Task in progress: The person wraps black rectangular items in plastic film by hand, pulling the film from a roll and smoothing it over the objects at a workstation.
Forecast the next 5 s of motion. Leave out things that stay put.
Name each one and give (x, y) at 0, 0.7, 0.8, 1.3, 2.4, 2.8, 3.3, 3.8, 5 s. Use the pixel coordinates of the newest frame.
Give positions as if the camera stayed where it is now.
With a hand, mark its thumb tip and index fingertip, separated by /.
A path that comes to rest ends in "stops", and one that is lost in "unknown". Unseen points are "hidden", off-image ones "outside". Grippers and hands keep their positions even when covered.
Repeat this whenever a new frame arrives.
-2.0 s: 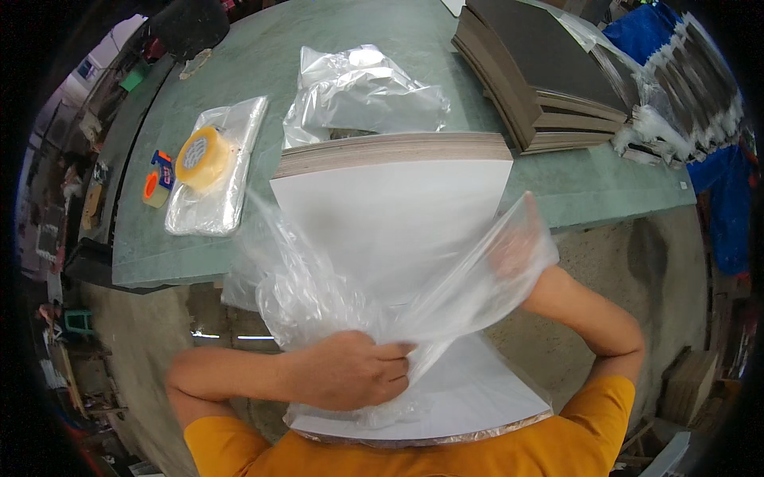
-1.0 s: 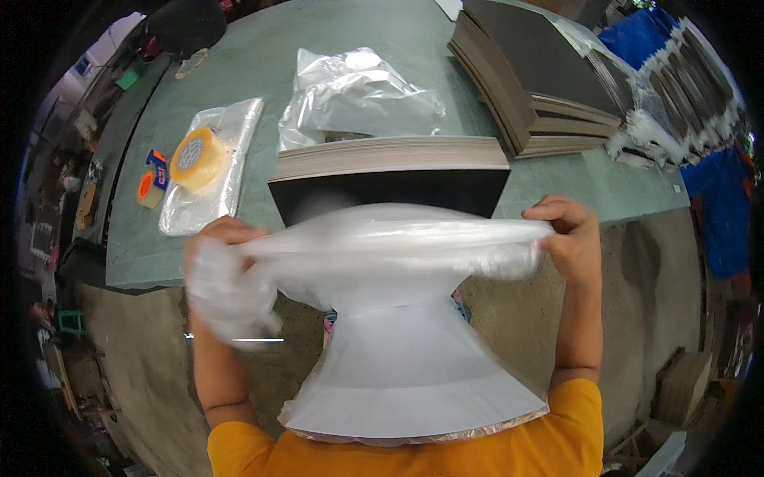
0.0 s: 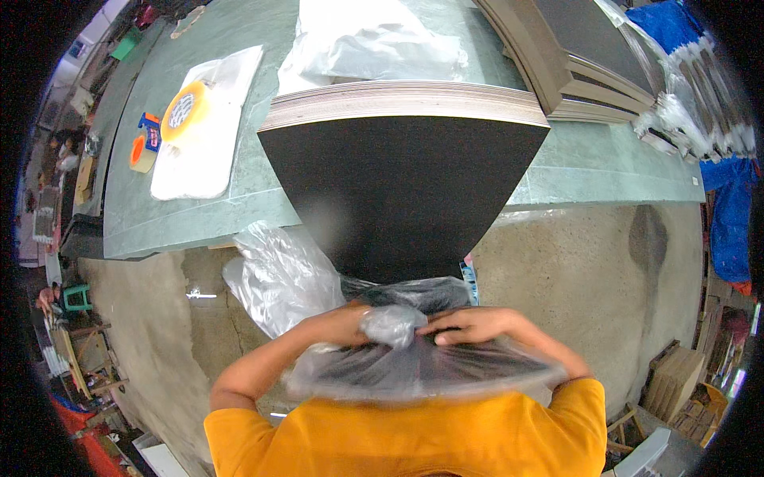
black and white board: (412, 352) (424, 366) stops
clear plastic bag: hidden (380, 238) (404, 233) (423, 259) (439, 252) (443, 251) (448, 237) (396, 220) (414, 252)
clear plastic bag: (286, 280) (232, 125) (302, 175) (347, 210) (372, 225) (388, 248) (258, 215) (197, 217) (266, 241)
left hand: (367, 341)/(383, 325) (322, 140)/(319, 137) (381, 230)/(362, 185) (400, 267)/(403, 196) (388, 242)/(399, 213) (391, 248)/(390, 208) (355, 231)/(354, 216) (214, 187)/(208, 179) (310, 262)/(313, 254)
right hand: (444, 343)/(424, 331) (439, 277)/(430, 261) (447, 263)/(435, 233) (479, 294)/(454, 252) (499, 268)/(488, 248) (525, 222)/(518, 202) (488, 251)/(480, 234) (502, 248)/(495, 257) (489, 324)/(490, 296)

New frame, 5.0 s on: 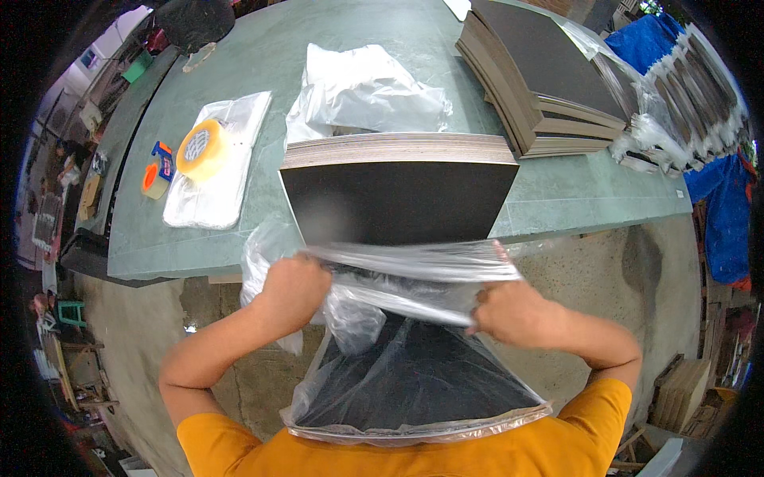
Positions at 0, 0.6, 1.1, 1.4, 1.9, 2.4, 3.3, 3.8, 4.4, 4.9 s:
black and white board: (398, 217) (398, 217) (398, 238) (402, 270) (413, 358) (412, 362) (410, 372) stops
clear plastic bag: (406, 280) (396, 286) (395, 206) (401, 265) (413, 361) (414, 371) (411, 377) stops
clear plastic bag: hidden hidden hidden hidden hidden hidden (394, 264) (392, 273) (414, 245) (427, 256)
clear plastic bag: (275, 268) (241, 234) (297, 253) (224, 260) (275, 310) (296, 310) (314, 225) (329, 264) (363, 259) (371, 264)
left hand: (313, 290)/(316, 282) (314, 331)/(319, 318) (278, 214)/(283, 160) (269, 265)/(270, 236) (337, 307)/(333, 297) (373, 344)/(377, 329) (358, 253)/(340, 209) (336, 253)/(341, 240) (396, 267)/(397, 237) (368, 258)/(365, 234)
right hand: (476, 343)/(477, 318) (504, 271)/(492, 259) (540, 209)/(521, 163) (544, 263)/(532, 232) (469, 297)/(466, 291) (418, 361)/(402, 345) (436, 308)/(421, 258) (473, 269)/(453, 253) (484, 230)/(475, 223) (492, 253)/(481, 254)

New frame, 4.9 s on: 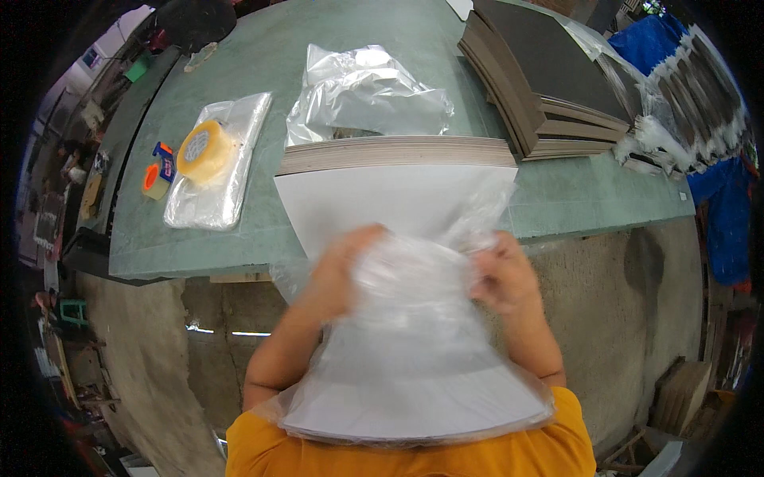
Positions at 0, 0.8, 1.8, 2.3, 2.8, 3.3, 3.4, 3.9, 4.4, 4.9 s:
black and white board: (394, 212) (394, 212) (394, 212) (383, 237) (404, 307) (408, 371) (410, 373) (413, 375) (414, 371) (405, 373)
clear plastic bag: (424, 262) (444, 286) (425, 275) (375, 213) (408, 303) (408, 376) (410, 378) (413, 378) (415, 376) (406, 378)
clear plastic bag: (370, 268) (333, 273) (287, 264) (304, 286) (276, 301) (294, 303) (298, 316) (297, 298) (307, 296) (283, 129)
left hand: (367, 262)/(364, 238) (398, 266)/(403, 250) (350, 325)/(355, 315) (258, 221)/(270, 171) (299, 299)/(310, 299) (311, 313)/(303, 291) (300, 348)/(305, 318) (389, 316)/(387, 307) (406, 318)/(403, 308) (350, 200)/(337, 187)
right hand: (491, 259)/(479, 259) (484, 283)/(455, 281) (511, 294)/(500, 281) (527, 213)/(505, 160) (503, 297)/(492, 283) (472, 298)/(474, 295) (460, 308)/(463, 306) (483, 273)/(484, 280) (426, 350)/(419, 324) (434, 301)/(423, 274)

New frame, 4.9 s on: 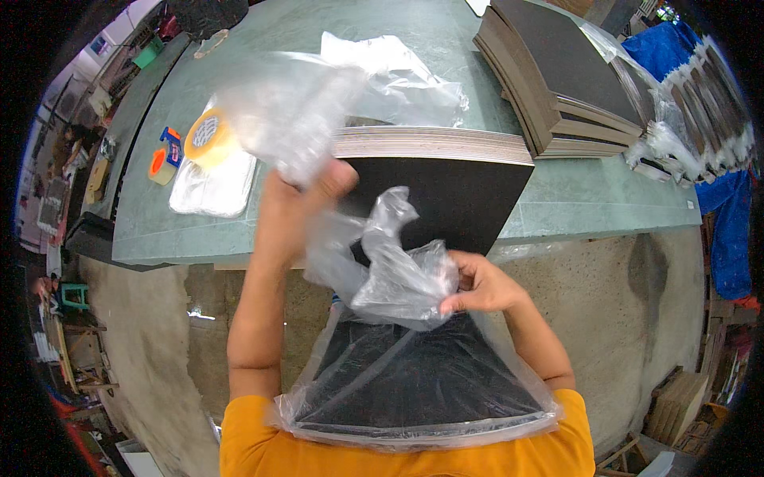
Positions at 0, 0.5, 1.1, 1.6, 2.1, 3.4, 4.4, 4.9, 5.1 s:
black and white board: (420, 215) (420, 215) (420, 215) (420, 215) (420, 215) (420, 215) (416, 366) stops
clear plastic bag: (392, 268) (398, 222) (399, 248) (405, 242) (415, 268) (374, 225) (416, 370) stops
clear plastic bag: (292, 113) (271, 165) (331, 226) (319, 252) (269, 290) (270, 263) (315, 274) (316, 321) (300, 297)
left hand: (361, 189)/(346, 176) (350, 197)/(345, 181) (320, 220)/(332, 198) (301, 229)/(301, 213) (405, 302)/(418, 269) (254, 210)/(247, 191) (340, 295)/(337, 289) (342, 299)/(338, 288) (300, 329)/(309, 311)
right hand: (442, 297)/(432, 268) (432, 304)/(444, 297) (456, 272)/(447, 266) (497, 218)/(493, 235) (449, 291)/(455, 212) (524, 210)/(521, 181) (475, 297)/(472, 294) (473, 274)/(474, 276) (512, 288)/(499, 297)

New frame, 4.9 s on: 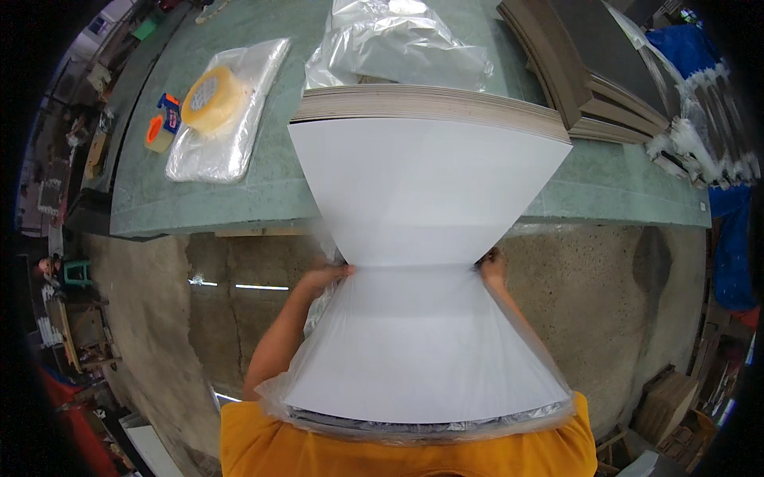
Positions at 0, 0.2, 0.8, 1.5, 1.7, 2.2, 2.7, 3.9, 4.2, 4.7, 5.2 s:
black and white board: (420, 343) (422, 347) (425, 351) (429, 360) stops
black and white board: (425, 193) (425, 193) (425, 193) (425, 193) (425, 193) (425, 193) (425, 193) (425, 193) (425, 193) (425, 193) (423, 243)
clear plastic bag: (420, 349) (422, 352) (425, 357) (428, 365) stops
clear plastic bag: (320, 292) (305, 270) (452, 248) (409, 196) (402, 206) (423, 218) (444, 210) (416, 318) (396, 297) (409, 192) (425, 246)
left hand: (349, 269)/(344, 257) (304, 305)/(314, 285) (430, 265)/(439, 249) (343, 170)/(346, 155) (342, 147)/(326, 128) (456, 255)/(440, 247) (351, 200)/(348, 191) (386, 256)/(404, 247) (357, 340)/(377, 326) (265, 180)/(257, 170) (274, 234)/(287, 206)
right hand: (484, 250)/(485, 252) (531, 272)/(515, 280) (422, 294)/(418, 262) (484, 220)/(480, 210) (486, 238)/(484, 231) (488, 221)/(480, 210) (539, 215)/(511, 217) (503, 354)/(468, 353) (491, 312)/(491, 308) (559, 207)/(562, 173) (572, 256)/(564, 217)

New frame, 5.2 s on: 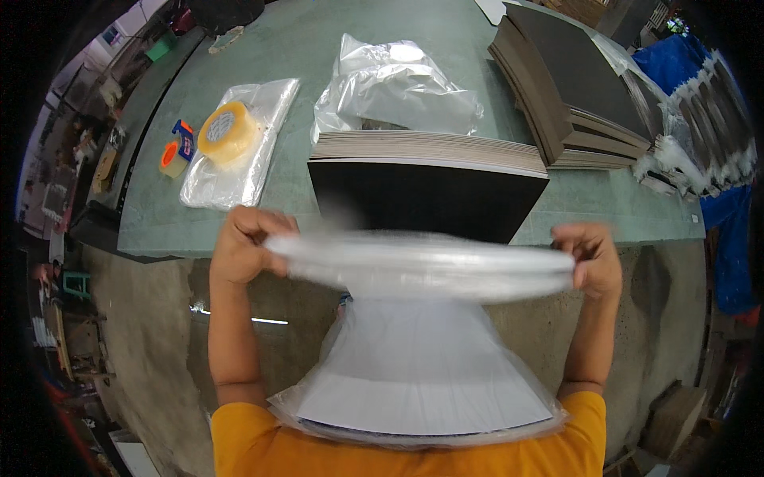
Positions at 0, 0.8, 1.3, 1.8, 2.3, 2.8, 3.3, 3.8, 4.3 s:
black and white board: (420, 268) (414, 360) (416, 353) (419, 345) (422, 351) (426, 361) (434, 379) stops
clear plastic bag: (420, 265) (416, 367) (416, 358) (419, 350) (421, 356) (426, 366) (433, 384) stops
clear plastic bag: hidden hidden (400, 86) (409, 83) (410, 83) (338, 14) (428, 292) (417, 253) (429, 253)
left hand: (289, 256)/(302, 232) (356, 387)/(381, 382) (298, 128)/(297, 124) (398, 78)/(401, 73) (384, 23)/(378, 30) outside (402, 261)/(409, 251) (342, 195)/(341, 185) (443, 284)/(443, 241)
right hand: (555, 274)/(546, 240) (487, 395)/(449, 384) (420, 338)/(411, 318) (418, 333)/(409, 316) unknown

